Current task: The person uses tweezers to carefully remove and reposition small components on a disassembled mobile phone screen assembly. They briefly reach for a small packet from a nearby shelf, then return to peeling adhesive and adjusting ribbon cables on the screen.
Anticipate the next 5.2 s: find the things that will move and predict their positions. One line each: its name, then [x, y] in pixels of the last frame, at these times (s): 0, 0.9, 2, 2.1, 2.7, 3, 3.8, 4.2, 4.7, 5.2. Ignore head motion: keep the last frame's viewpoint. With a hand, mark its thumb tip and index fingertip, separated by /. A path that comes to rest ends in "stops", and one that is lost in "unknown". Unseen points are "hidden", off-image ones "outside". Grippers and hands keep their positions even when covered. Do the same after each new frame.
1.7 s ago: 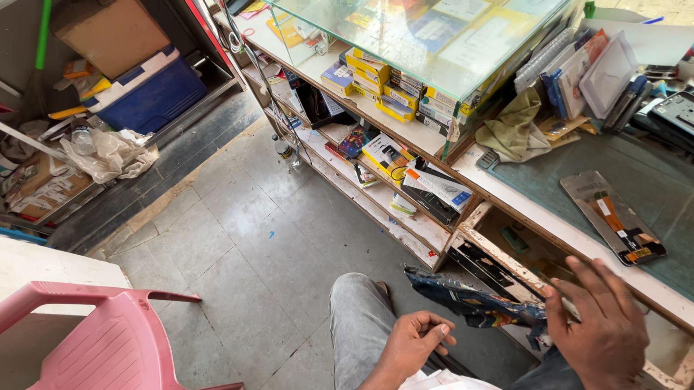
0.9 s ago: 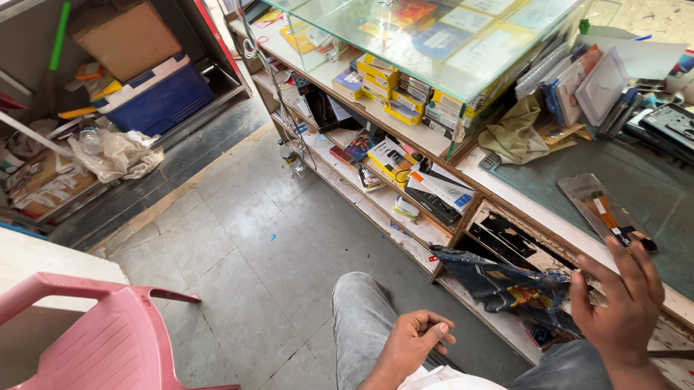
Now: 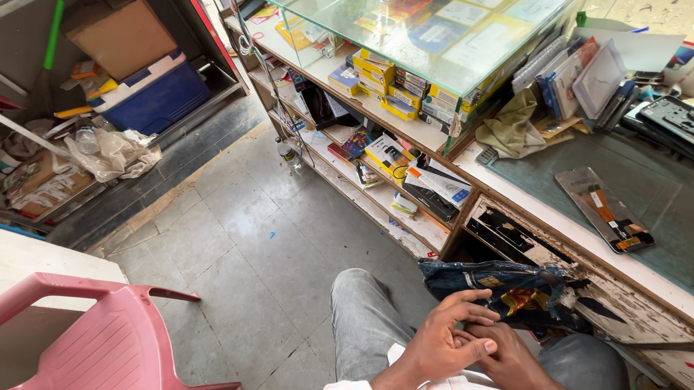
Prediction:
left hand: [491, 343]/[492, 317] [493, 342]/[494, 318] [484, 342]/[486, 317] [478, 345]/[481, 320] [469, 347]/[477, 336] [482, 351]/[486, 341] [483, 360]/[489, 349] [485, 355]/[490, 346] [484, 357]/[488, 348] [518, 365]/[519, 357]
right hand: [458, 340]/[446, 327] [458, 328]/[453, 320] [476, 334]/[476, 327] [501, 335]/[506, 337] outside outside outside outside outside outside

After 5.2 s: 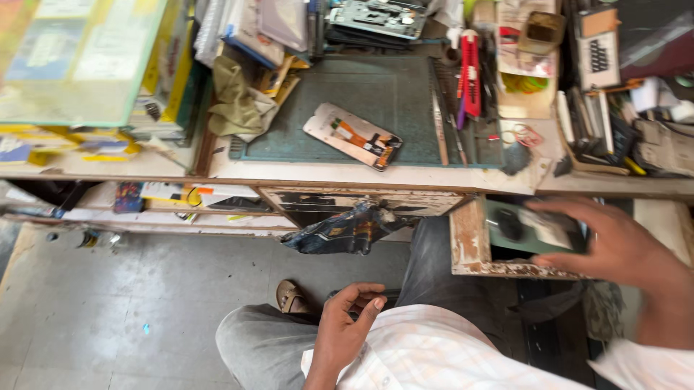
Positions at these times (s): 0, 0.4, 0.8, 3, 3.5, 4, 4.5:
green phone with barcode sticker: [534, 231] [388, 126] [410, 152] hidden hidden hidden hidden
left hand: [380, 299]/[380, 289] [374, 302]/[373, 289] [360, 307]/[361, 295] [373, 317]/[372, 305] [386, 304]/[384, 292] [381, 322]/[379, 307] [369, 330]/[369, 316]
right hand: [531, 262]/[532, 203] [393, 164]/[405, 96] [415, 195]/[424, 128] unknown

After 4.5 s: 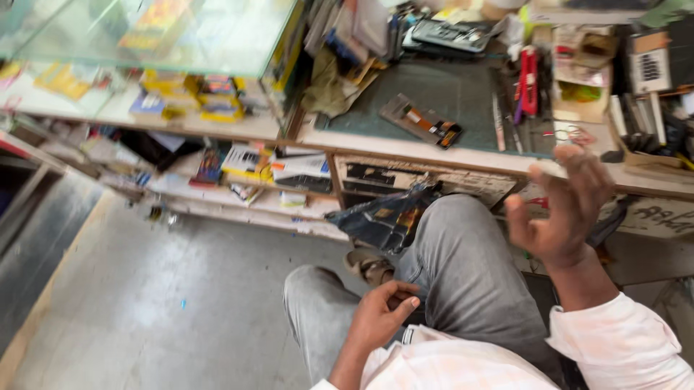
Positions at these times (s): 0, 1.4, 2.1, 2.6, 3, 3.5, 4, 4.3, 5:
phone screen assembly with orange ribbon cable: [421, 120] [421, 120] [421, 120] [424, 129] [426, 127] [432, 135] [432, 155] stops
metal tweezers: [498, 121] [498, 121] [498, 121] [498, 121] [483, 120] [487, 146] [488, 150] [477, 159] [472, 160]
left hand: [414, 299]/[413, 290] [360, 271]/[357, 264] [417, 135]/[411, 119] [414, 125]/[401, 90] [419, 129]/[403, 97] [425, 140]/[418, 100] [423, 155]/[426, 122] stops
right hand: [512, 196]/[531, 167] [372, 198]/[371, 192] [476, 144]/[478, 131] [494, 130]/[502, 116] [483, 123]/[479, 106] [468, 130]/[467, 126] [467, 142]/[472, 137] [456, 147]/[466, 142] [451, 147]/[463, 140]

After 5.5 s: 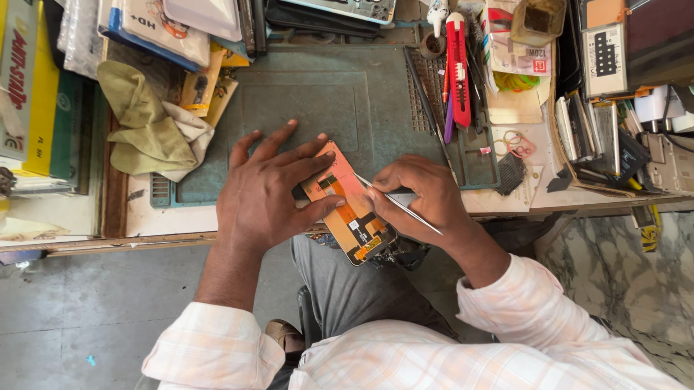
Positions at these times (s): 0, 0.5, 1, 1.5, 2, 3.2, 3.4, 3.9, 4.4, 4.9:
metal tweezers: [400, 206] [400, 206] [399, 207] [407, 203] [398, 189] [382, 188] [378, 184] [370, 176] [374, 164] [371, 170]
right hand: [372, 195]/[386, 187] [371, 195]/[385, 187] [370, 197]/[383, 189] [375, 193]/[388, 186] [369, 181]/[380, 174] [356, 178]/[367, 168] [353, 173]/[365, 167] [339, 167]/[358, 161] [348, 157]/[356, 152] [341, 162]/[352, 155]

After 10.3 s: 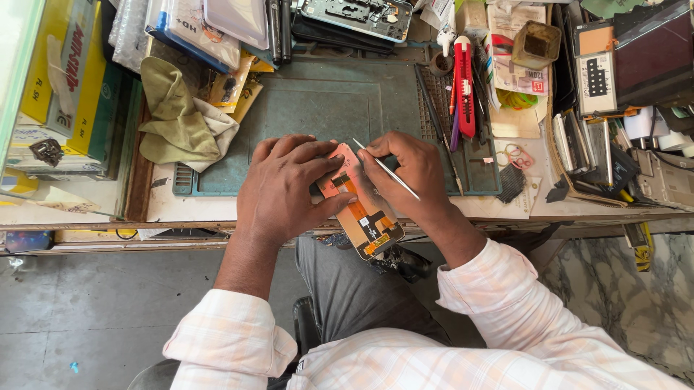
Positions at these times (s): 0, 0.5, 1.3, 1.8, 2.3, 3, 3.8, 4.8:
metal tweezers: [386, 169] [380, 173] [380, 171] [382, 170] [380, 174] [383, 170] [380, 185] [377, 184]
left hand: [351, 201]/[337, 161] [351, 202]/[337, 162] [352, 202]/[337, 163] [351, 202]/[337, 163] [351, 202]/[338, 162] [351, 202]/[338, 161] [331, 171]/[322, 166] [321, 177]/[316, 172]
right hand: [361, 155]/[374, 156] [354, 158]/[365, 157] [353, 159]/[365, 158] [355, 159]/[367, 158] [355, 158]/[366, 158] [359, 156]/[369, 155] [349, 185]/[358, 171] [350, 202]/[354, 174]

